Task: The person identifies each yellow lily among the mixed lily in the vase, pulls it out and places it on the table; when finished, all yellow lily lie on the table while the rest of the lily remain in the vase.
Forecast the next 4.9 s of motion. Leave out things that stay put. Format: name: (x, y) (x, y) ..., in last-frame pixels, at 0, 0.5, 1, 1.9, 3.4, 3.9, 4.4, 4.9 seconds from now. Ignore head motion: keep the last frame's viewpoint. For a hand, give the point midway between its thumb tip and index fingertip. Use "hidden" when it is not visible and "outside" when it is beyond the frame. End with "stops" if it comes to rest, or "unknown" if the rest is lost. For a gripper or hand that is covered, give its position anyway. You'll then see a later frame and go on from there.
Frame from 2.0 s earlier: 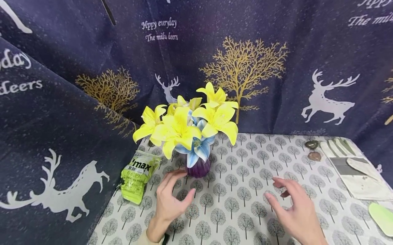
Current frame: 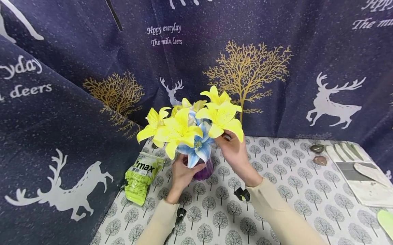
yellow artificial lily: (221, 120) (231, 117) (235, 115) (262, 106) (311, 98) (376, 101) (390, 106) (339, 105)
right hand: (210, 130) (217, 129) (218, 129) (240, 119) (274, 111) (331, 109) (365, 117) (328, 124)

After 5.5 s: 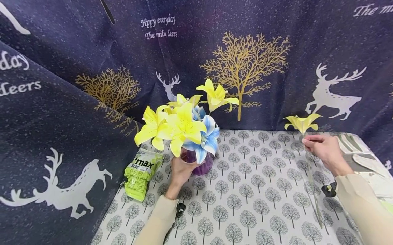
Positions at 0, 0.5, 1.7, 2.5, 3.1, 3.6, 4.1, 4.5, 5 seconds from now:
yellow artificial lily: (302, 124) (298, 134) (292, 135) stops
yellow artificial lily: (216, 97) (216, 97) (216, 97) (216, 97) (216, 97) (216, 97) (223, 93) (231, 88) (245, 84)
right hand: (302, 140) (301, 148) (302, 144) (247, 125) (212, 116) (210, 117) (212, 112) (215, 109) (225, 103)

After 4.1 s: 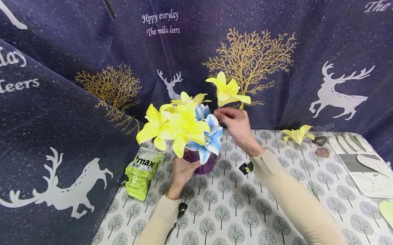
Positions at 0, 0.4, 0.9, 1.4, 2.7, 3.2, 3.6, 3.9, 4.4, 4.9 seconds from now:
yellow artificial lily: (227, 91) (235, 87) (250, 82) (273, 74) (336, 69) (386, 68) (336, 84) (297, 105) (279, 126) (274, 134)
right hand: (215, 111) (219, 108) (229, 102) (246, 95) (297, 84) (332, 86) (316, 108) (293, 126) (281, 143) (278, 148)

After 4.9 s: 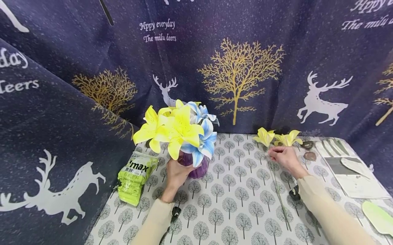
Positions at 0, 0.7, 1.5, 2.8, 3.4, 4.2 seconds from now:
yellow artificial lily: (181, 130) (181, 130) (181, 130) (174, 130) (168, 132) (174, 132)
right hand: (269, 152) (267, 153) (265, 138) (189, 139) (180, 140) (184, 139)

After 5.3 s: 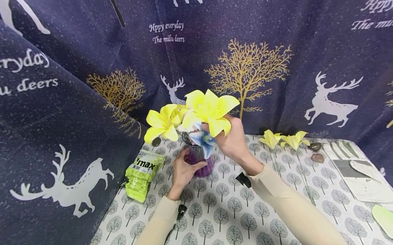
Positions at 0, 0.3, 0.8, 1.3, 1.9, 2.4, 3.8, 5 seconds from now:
yellow artificial lily: (210, 111) (225, 104) (263, 95) (319, 89) (390, 91) outside (250, 129) (247, 134)
right hand: (204, 123) (214, 117) (239, 108) (278, 102) (340, 101) (383, 111) (251, 141) (252, 143)

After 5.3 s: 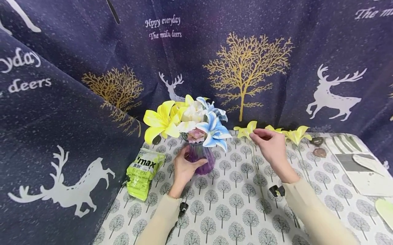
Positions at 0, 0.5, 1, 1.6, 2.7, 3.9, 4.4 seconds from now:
yellow artificial lily: (161, 120) (161, 120) (161, 120) (163, 121) (163, 120) (198, 104) (239, 103)
right hand: (251, 133) (218, 145) (177, 143) (181, 138) (179, 130) (194, 128) (213, 126)

